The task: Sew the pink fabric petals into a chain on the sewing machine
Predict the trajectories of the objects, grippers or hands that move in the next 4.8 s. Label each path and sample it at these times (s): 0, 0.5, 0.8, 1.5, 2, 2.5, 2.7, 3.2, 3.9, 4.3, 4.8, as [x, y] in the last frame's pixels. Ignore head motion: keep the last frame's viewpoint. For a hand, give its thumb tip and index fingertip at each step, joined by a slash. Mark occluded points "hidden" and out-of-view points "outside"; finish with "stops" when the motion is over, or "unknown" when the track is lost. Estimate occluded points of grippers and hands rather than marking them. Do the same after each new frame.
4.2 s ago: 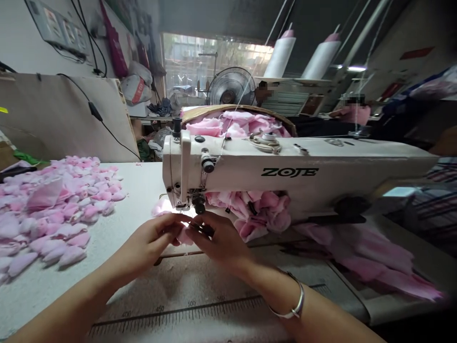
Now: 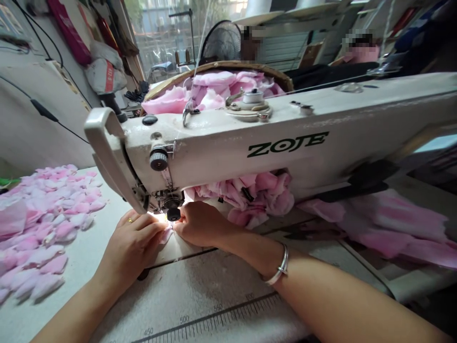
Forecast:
pink fabric flower: [161, 227] [155, 219] [148, 220] [147, 217] [146, 218] [151, 217] [153, 222] [160, 224] [152, 217] stops
left hand: [164, 230]/[168, 227] [163, 236]/[170, 229] [162, 236]/[170, 228] [158, 237]/[171, 227] [159, 235]/[171, 227] [160, 233]/[169, 229] [161, 229]/[162, 230] [160, 225]/[159, 228] [162, 234]/[169, 226] [162, 240]/[171, 226] [159, 245]/[173, 227]
right hand: [180, 225]/[184, 227] [184, 227]/[190, 236] [183, 227]/[188, 235] [181, 226]/[187, 235] [180, 225]/[186, 234] [181, 224]/[187, 233] [181, 227]/[190, 230] [185, 225]/[182, 229] [187, 225]/[182, 229] [185, 220]/[190, 223] [188, 218]/[188, 223]

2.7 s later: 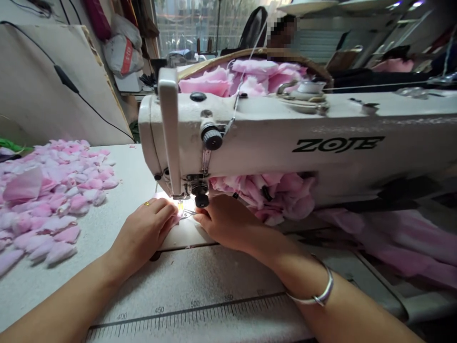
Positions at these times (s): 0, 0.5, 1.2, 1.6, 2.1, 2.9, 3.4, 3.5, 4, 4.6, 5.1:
left hand: [176, 215]/[175, 217] [175, 211]/[173, 214] [176, 220]/[183, 214] [174, 227]/[185, 214] [171, 230]/[186, 215] [177, 215]/[177, 216] [175, 225]/[184, 216] [174, 224]/[184, 215] [173, 215]/[177, 214] [159, 204]/[166, 206] [177, 211]/[171, 211]
right hand: [196, 216]/[203, 220] [199, 215]/[195, 218] [201, 215]/[195, 218] [200, 210]/[203, 214] [202, 208]/[201, 214] [198, 209]/[203, 211] [200, 207]/[202, 212] [200, 206]/[201, 212] [200, 202]/[200, 206] [202, 208]/[203, 212] [200, 212]/[199, 216]

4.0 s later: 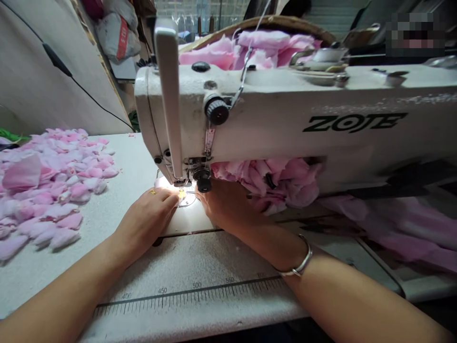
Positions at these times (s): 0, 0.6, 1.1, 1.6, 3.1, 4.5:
pink fabric flower: [169, 191] [171, 194] [174, 199] [175, 202] [174, 202] [170, 199]
metal tweezers: [193, 192] [195, 195] [189, 200] [184, 209] [182, 208] [186, 210]
left hand: [174, 203]/[178, 202] [160, 192]/[167, 194] [178, 198]/[172, 199] [174, 197]/[174, 199] [176, 199]/[173, 202] [165, 190]/[165, 190]
right hand: [201, 190]/[201, 194] [204, 196]/[204, 200] [201, 199]/[200, 204] [195, 209]/[194, 213] [196, 210]/[193, 213] [203, 212]/[196, 215]

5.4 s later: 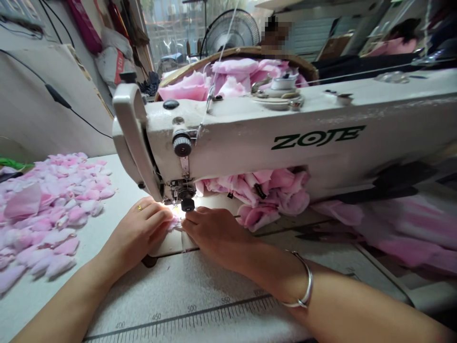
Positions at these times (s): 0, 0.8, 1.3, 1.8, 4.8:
pink fabric flower: [170, 220] [171, 219] [164, 213] [164, 211] [169, 213]
left hand: [169, 221]/[171, 220] [173, 221]/[169, 226] [170, 230]/[178, 224] [172, 233]/[177, 235] [169, 219]/[174, 217]
right hand: [196, 228]/[190, 233] [196, 229]/[191, 234] [196, 221]/[197, 224] [200, 220]/[197, 226] [185, 222]/[190, 221]

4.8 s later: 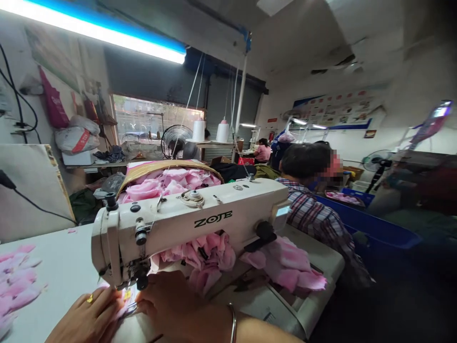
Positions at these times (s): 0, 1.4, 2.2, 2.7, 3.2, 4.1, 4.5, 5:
pink fabric flower: [118, 300] [117, 300] [119, 295] [115, 293] [110, 292] stops
metal tweezers: hidden [131, 304] [134, 306] [135, 304] [135, 306] [138, 297] stops
left hand: [118, 309]/[123, 306] [117, 311]/[125, 306] [120, 317]/[130, 308] [121, 318]/[129, 307] [118, 321]/[125, 309] [116, 319]/[127, 304] [116, 324]/[126, 307] [116, 325]/[125, 304]
right hand: [137, 306]/[142, 305] [143, 301]/[144, 306] [148, 301]/[145, 307] [149, 296]/[147, 303] [148, 302]/[148, 308] [153, 290]/[153, 297] [155, 286]/[150, 294] [156, 289]/[153, 298]

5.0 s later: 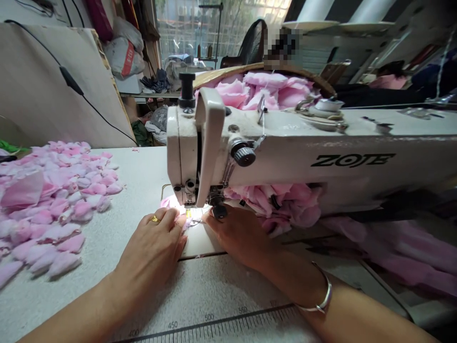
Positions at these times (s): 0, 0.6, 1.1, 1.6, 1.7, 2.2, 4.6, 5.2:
pink fabric flower: [173, 208] [171, 204] [171, 203] [176, 215] [170, 217] [148, 207] hidden hidden
left hand: [182, 234]/[188, 221] [185, 229]/[187, 215] [184, 230]/[187, 215] [172, 221]/[177, 220] [165, 218]/[169, 220] [145, 197]/[154, 201] [118, 336]/[151, 341] [147, 250]/[155, 253]
right hand: [216, 219]/[211, 224] [217, 215]/[214, 221] [214, 214]/[213, 220] [209, 216]/[210, 215] [209, 217]/[210, 215] [210, 217]/[208, 213] [210, 217]/[208, 214] [221, 205]/[212, 198]

